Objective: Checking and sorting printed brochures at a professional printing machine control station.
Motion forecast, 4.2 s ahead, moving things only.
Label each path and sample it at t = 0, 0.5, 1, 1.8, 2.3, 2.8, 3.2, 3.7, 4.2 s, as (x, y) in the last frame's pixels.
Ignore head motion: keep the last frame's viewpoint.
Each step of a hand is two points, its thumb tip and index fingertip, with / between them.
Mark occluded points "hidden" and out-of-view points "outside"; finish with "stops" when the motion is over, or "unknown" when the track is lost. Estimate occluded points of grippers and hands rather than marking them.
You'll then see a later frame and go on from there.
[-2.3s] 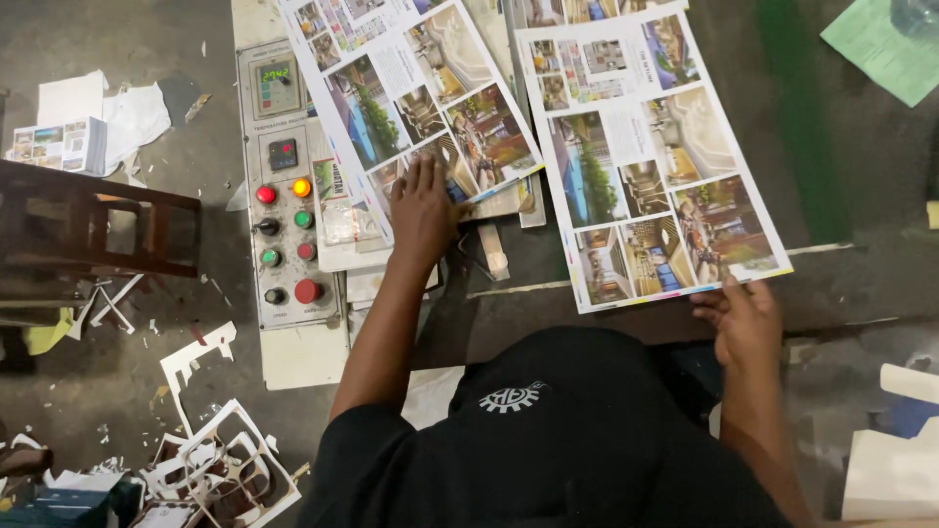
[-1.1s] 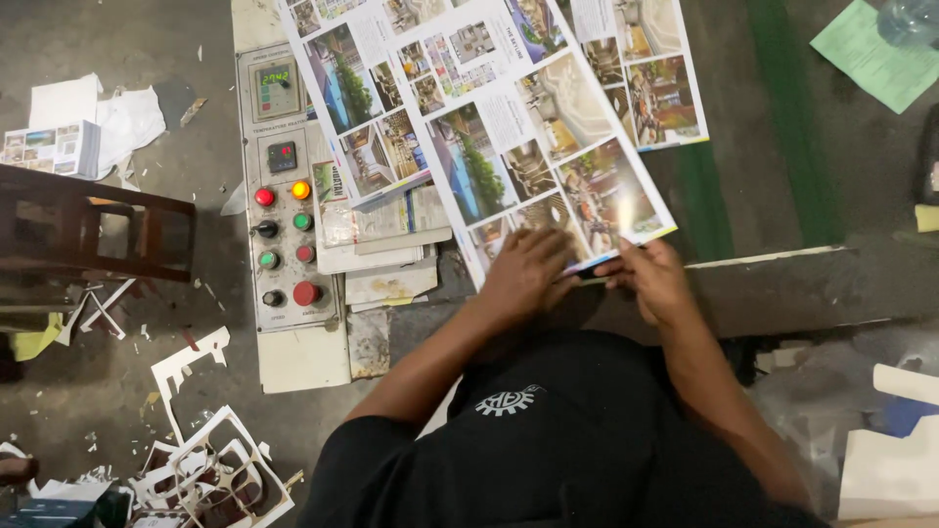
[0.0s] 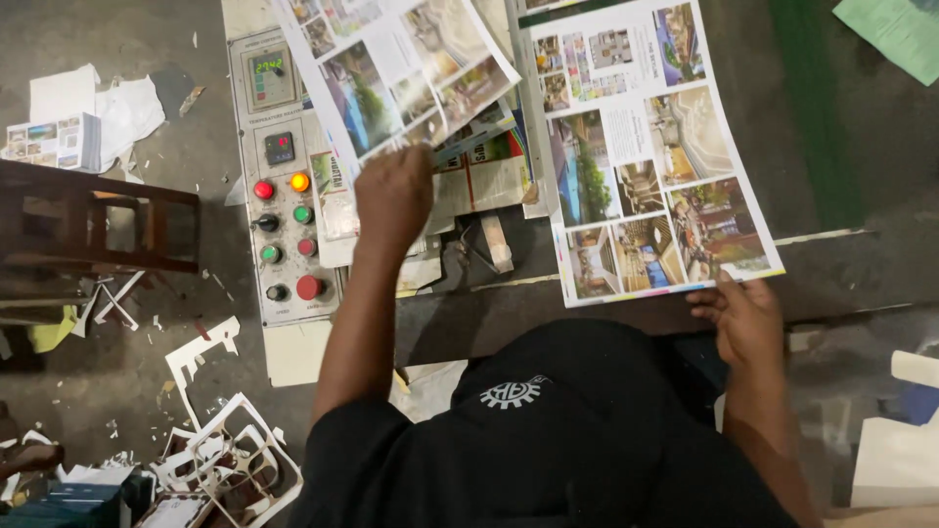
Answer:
printed brochure sheet: (646, 150) (574, 69) (574, 69) (574, 69) hidden hidden hidden hidden hidden
printed brochure sheet: (399, 51) (389, 80) (489, 155) (648, 167) (635, 127) (565, 57) stops
printed brochure sheet: hidden hidden (338, 85) (382, 52) (400, 73) (439, 112) (528, 139) (655, 160) (655, 163)
printed brochure sheet: hidden hidden hidden hidden hidden (311, 92) (311, 92) (385, 59) (399, 55)
left hand: (423, 157)/(424, 159) (462, 202)/(460, 197) (550, 255)/(548, 247) (395, 119)/(394, 125) (442, 180)/(442, 172) (519, 230)/(517, 218) (531, 228)/(536, 218) (430, 164)/(408, 160) (416, 140)/(418, 147)
right hand: (723, 274)/(715, 270) (695, 217)/(692, 207) (649, 242)/(639, 237) (749, 299)/(744, 298) (724, 252)/(717, 253) (651, 245)/(642, 233) (657, 238)/(649, 239) (742, 287)/(739, 283) (739, 291)/(731, 287)

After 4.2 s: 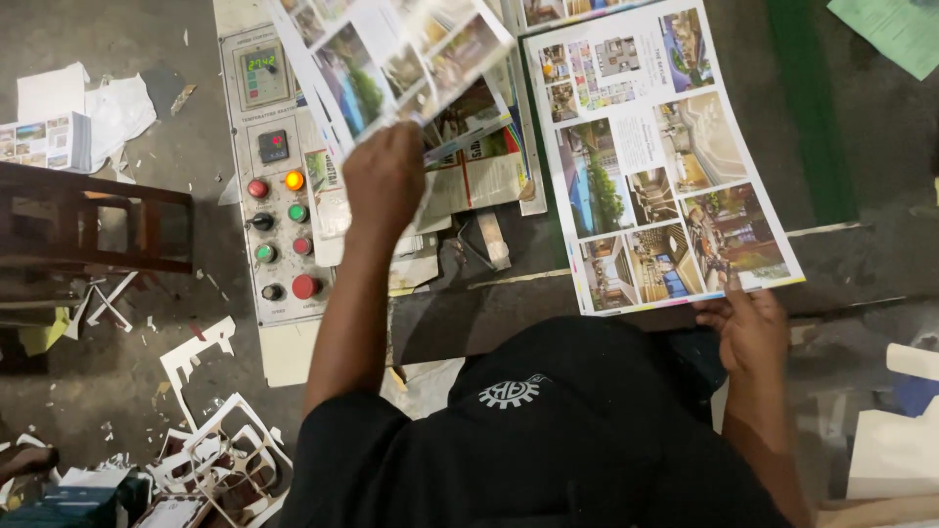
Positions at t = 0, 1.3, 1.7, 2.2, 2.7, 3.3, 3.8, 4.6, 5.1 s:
printed brochure sheet: (653, 154) (529, 47) (529, 47) hidden hidden hidden hidden hidden hidden
printed brochure sheet: (393, 44) (546, 146) (625, 161) (637, 155) (584, 113) (507, 77) stops
printed brochure sheet: hidden (374, 88) (388, 85) (392, 80) (392, 112) (466, 157) (595, 158) (610, 139) (549, 69)
printed brochure sheet: hidden hidden hidden hidden hidden (345, 127) (385, 98) (378, 84) (388, 109)
left hand: (409, 133)/(412, 140) (456, 146)/(444, 144) (413, 157)/(406, 152) (427, 163)/(427, 166) (456, 197)/(454, 189) (558, 238)/(566, 225) (422, 156)/(395, 139) (428, 163)/(426, 164) (494, 216)/(489, 210)
right hand: (734, 281)/(726, 278) (709, 246)/(703, 239) (740, 280)/(736, 273) (734, 285)/(728, 278) (708, 227)/(706, 217) (660, 235)/(652, 227) (738, 280)/(734, 264) (714, 263)/(707, 259) (672, 236)/(667, 220)

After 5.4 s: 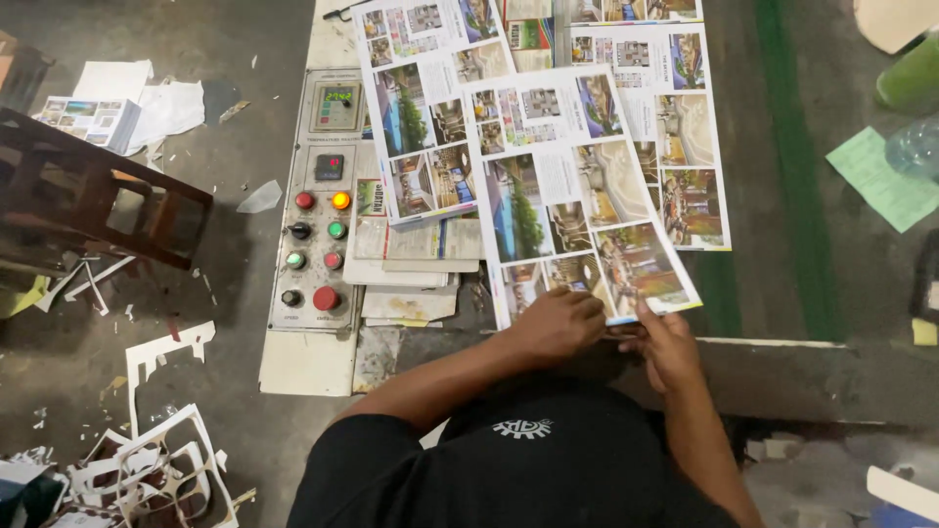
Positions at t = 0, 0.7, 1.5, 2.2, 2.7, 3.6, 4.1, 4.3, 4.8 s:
printed brochure sheet: (569, 194) (667, 226) (661, 202) outside stops
left hand: (596, 336)/(592, 324) (464, 198)/(447, 188) (459, 211)/(442, 206) (276, 293)/(278, 298) (300, 288)/(273, 289) (300, 284)/(277, 293) (299, 286)/(282, 293) (299, 288)/(281, 294) (304, 289)/(274, 288)
right hand: (643, 308)/(631, 306) (728, 345)/(724, 341) (701, 324)/(698, 323) (703, 262)/(701, 256) (693, 281)/(707, 265) (684, 286)/(695, 271) (685, 285)/(691, 274) stops

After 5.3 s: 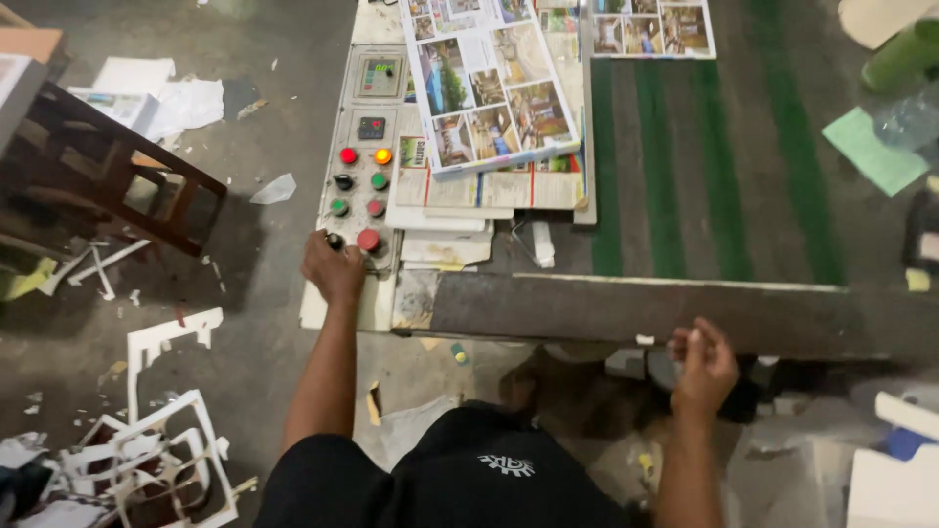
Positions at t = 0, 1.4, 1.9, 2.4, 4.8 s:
left hand: (348, 249)/(325, 234) (422, 263)/(399, 224) (418, 260)/(398, 222) (421, 260)/(397, 221) (377, 236)/(357, 239)

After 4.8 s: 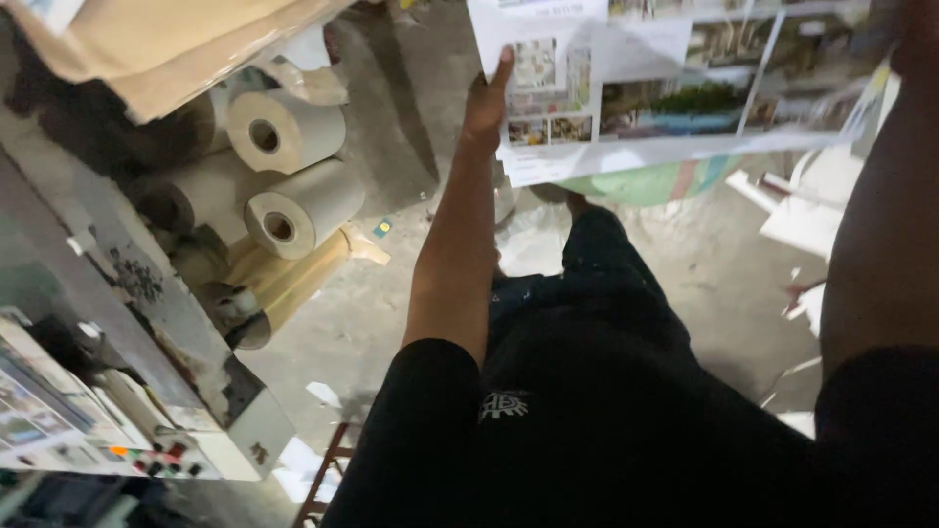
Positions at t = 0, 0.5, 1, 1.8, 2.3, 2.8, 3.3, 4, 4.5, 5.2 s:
stack of printed brochure sheets: (682, 73) (875, 391) (919, 427) outside outside outside outside stops
black control knob: (471, 93) (471, 93) (471, 93) (471, 93) (471, 93) (471, 93) (471, 93) (510, 64) (539, 41) (539, 40)
left hand: (508, 59)/(510, 59) (786, 237)/(775, 222) (799, 193)/(859, 128) unknown

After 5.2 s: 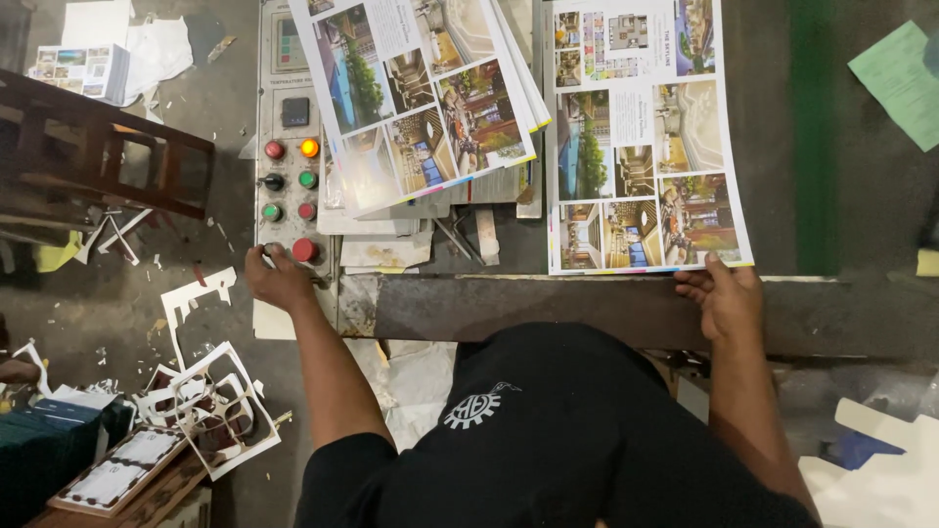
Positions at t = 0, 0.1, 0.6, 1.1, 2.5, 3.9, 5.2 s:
printed brochure sheet: (643, 120) (644, 119) (634, 112) (614, 124) (608, 119) (609, 104) outside
black control knob: (267, 257) (269, 255) (258, 250) (226, 252) (233, 232) (258, 266) (253, 264)
left hand: (274, 248)/(260, 247) (275, 247)/(261, 245) (274, 233)/(254, 244) (269, 223)/(245, 234) (247, 221)/(228, 222) (267, 257)/(251, 260) (427, 197)/(408, 147)
right hand: (710, 256)/(704, 252) (714, 255)/(707, 252) (703, 250)/(705, 239) (698, 238)/(697, 234) (692, 246)/(693, 238) (692, 242)/(683, 247) (666, 143)/(660, 141)

